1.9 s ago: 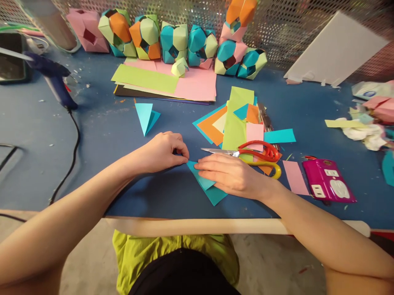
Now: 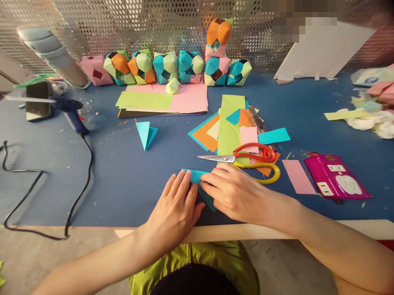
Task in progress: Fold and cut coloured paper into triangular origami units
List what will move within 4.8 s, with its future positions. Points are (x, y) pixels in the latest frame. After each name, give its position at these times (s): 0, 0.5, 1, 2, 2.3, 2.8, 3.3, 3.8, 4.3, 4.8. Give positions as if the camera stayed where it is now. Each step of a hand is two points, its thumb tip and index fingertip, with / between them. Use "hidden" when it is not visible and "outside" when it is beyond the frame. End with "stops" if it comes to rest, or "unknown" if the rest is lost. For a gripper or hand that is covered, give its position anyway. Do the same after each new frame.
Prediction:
blue paper sheet folded into a triangle: (201, 184) (200, 182) (200, 183) (203, 185) (203, 184) (204, 186) (204, 184) (205, 185) (210, 186) (208, 186)
left hand: (200, 201)/(196, 186) (200, 204)/(197, 188) (202, 205)/(196, 190) (197, 191)/(194, 180) (197, 192)/(195, 180) (198, 187)/(197, 177) (200, 188)/(198, 178) (197, 187)/(196, 178) (198, 189)/(195, 179) (198, 188)/(193, 177)
right hand: (209, 193)/(209, 193) (212, 191)/(211, 194) (212, 190)/(210, 194) (215, 197)/(215, 200) (215, 198)/(213, 198) (213, 196)/(208, 195) (215, 196)/(214, 196) (211, 181)/(202, 171) (213, 200)/(223, 176) (230, 190)/(227, 187)

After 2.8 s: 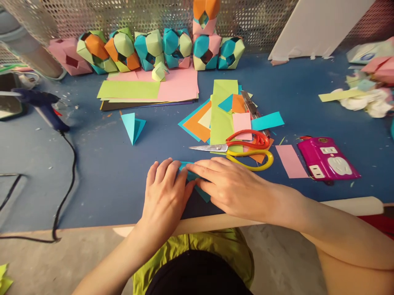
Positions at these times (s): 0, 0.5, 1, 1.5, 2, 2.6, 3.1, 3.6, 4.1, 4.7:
blue paper sheet folded into a triangle: (196, 179) (196, 176) (196, 177) (201, 177) (199, 177) (211, 175) (173, 137) (197, 145) (201, 149) (202, 151)
red and yellow scissors: (235, 149) (235, 149) (235, 149) (235, 149) (235, 149) (226, 148) (272, 151) (276, 187) (269, 183) (269, 185)
left hand: (190, 179)/(188, 170) (192, 180)/(189, 170) (189, 180)/(187, 171) (190, 181)/(187, 171) (190, 181)/(184, 170) (198, 175)/(196, 178) (174, 145)/(171, 142) (199, 154)/(197, 152) (204, 157)/(205, 156) (206, 158)/(206, 156)
right hand: (205, 188)/(200, 187) (207, 187)/(207, 187) (202, 173)/(193, 163) (206, 191)/(215, 166) (222, 181)/(219, 178) (248, 151)/(235, 145) (274, 168)/(250, 141) (280, 204)/(252, 176) (267, 206)/(245, 176) (266, 210)/(247, 176)

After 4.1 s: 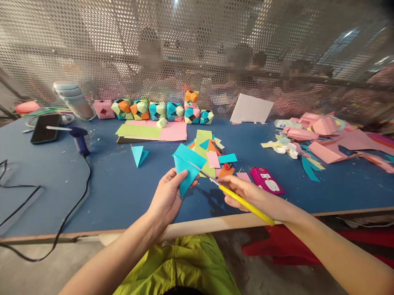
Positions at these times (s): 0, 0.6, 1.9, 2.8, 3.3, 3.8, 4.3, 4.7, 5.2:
blue paper sheet folded into a triangle: (187, 166) (188, 167) (192, 177) (191, 186) (150, 162) (135, 149) (135, 159) stops
red and yellow scissors: (227, 190) (227, 192) (221, 192) (221, 184) (216, 183) (217, 183) (221, 175) (226, 174) (222, 172)
left hand: (189, 171)/(189, 170) (189, 171)/(190, 171) (196, 179)/(198, 178) (195, 185)/(196, 182) (163, 167)/(154, 164) (133, 153)/(127, 136) (182, 161)/(184, 157) (165, 158)/(164, 156) (183, 161)/(180, 154)
right hand: (220, 196)/(214, 187) (220, 200)/(214, 186) (212, 207)/(208, 187) (219, 190)/(216, 175) (220, 190)/(215, 177) (221, 188)/(215, 178) (223, 180)/(219, 169) (226, 178)/(225, 170) (222, 178)/(225, 175)

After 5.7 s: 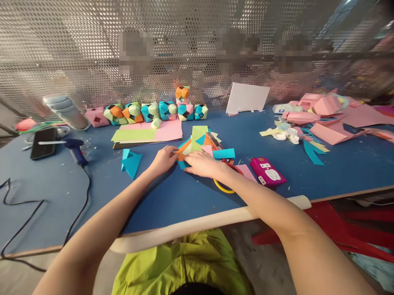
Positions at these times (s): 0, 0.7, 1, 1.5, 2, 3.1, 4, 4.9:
orange paper sheet: (183, 152) (184, 155) (185, 154) (183, 154) (185, 150) (171, 183) (200, 183) (178, 181)
blue paper offcut strip: (184, 166) (194, 169) (216, 183) stops
left hand: (176, 154)/(179, 150) (179, 157)/(178, 154) (180, 156)/(178, 153) (176, 161)/(181, 157) (174, 158)/(179, 150) (159, 150)/(164, 154) (165, 172)/(164, 169) (157, 181)/(155, 180)
right hand: (186, 168)/(187, 163) (201, 165)/(196, 170) (201, 161)/(200, 164) (191, 159)/(190, 163) (187, 153)/(187, 157) (186, 165)/(172, 165) (200, 179)/(191, 162) (203, 163)/(198, 158)

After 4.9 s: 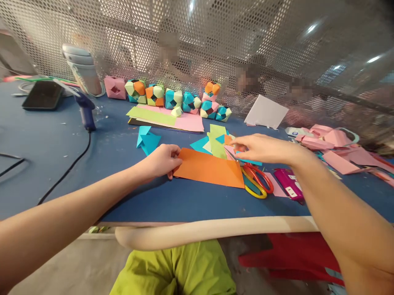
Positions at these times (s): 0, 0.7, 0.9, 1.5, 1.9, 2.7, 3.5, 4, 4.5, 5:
orange paper sheet: (209, 169) (212, 173) (212, 180) (213, 187) (214, 189) (215, 190) (215, 189) (215, 189) (215, 191) (198, 173)
left hand: (181, 165)/(181, 162) (179, 164)/(182, 159) (174, 167)/(179, 167) (171, 172)/(175, 174) (172, 172)/(175, 174) (180, 167)/(177, 173) (177, 171)/(175, 173) (177, 170)/(176, 173) (177, 170)/(176, 173) (188, 167)/(195, 169)
right hand: (234, 157)/(226, 152) (195, 151)/(195, 150) (194, 159)/(193, 160) (202, 172)/(191, 176) (199, 178)/(189, 181) (200, 178)/(190, 179) (198, 178)/(195, 181) (199, 177)/(196, 182) (200, 179)/(198, 183) (208, 186)/(200, 187)

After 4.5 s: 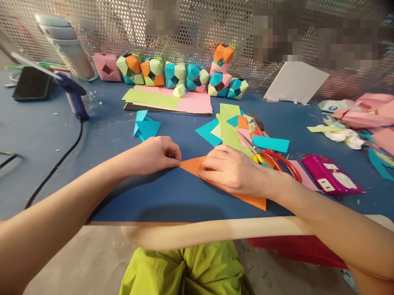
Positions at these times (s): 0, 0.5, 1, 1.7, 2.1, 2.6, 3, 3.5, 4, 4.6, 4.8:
red and yellow scissors: (267, 158) (267, 158) (267, 158) (267, 158) (267, 158) (267, 158) (267, 158) (267, 158) (267, 158) (264, 159) (262, 150)
orange paper sheet: (225, 186) (202, 165) (207, 165) (202, 165) (204, 165) (231, 167) (217, 173) (209, 172) (233, 181) (232, 160) (227, 131)
left hand: (178, 162)/(178, 165) (190, 160)/(199, 161) (205, 211)/(200, 171) (221, 220)/(196, 183) (219, 206)/(196, 180) (217, 205)/(202, 174) (215, 205)/(198, 178) (213, 202)/(198, 178) (201, 165)/(198, 158) (209, 166)/(204, 165) (213, 154)/(206, 146)
right hand: (205, 173)/(203, 177) (215, 180)/(206, 181) (220, 181)/(206, 180) (219, 184)/(197, 176) (218, 184)/(200, 177) (177, 197)/(174, 156) (211, 186)/(212, 147) (207, 197)/(207, 155) (234, 168)/(222, 142) (280, 173)/(275, 167) (273, 166)/(268, 152)

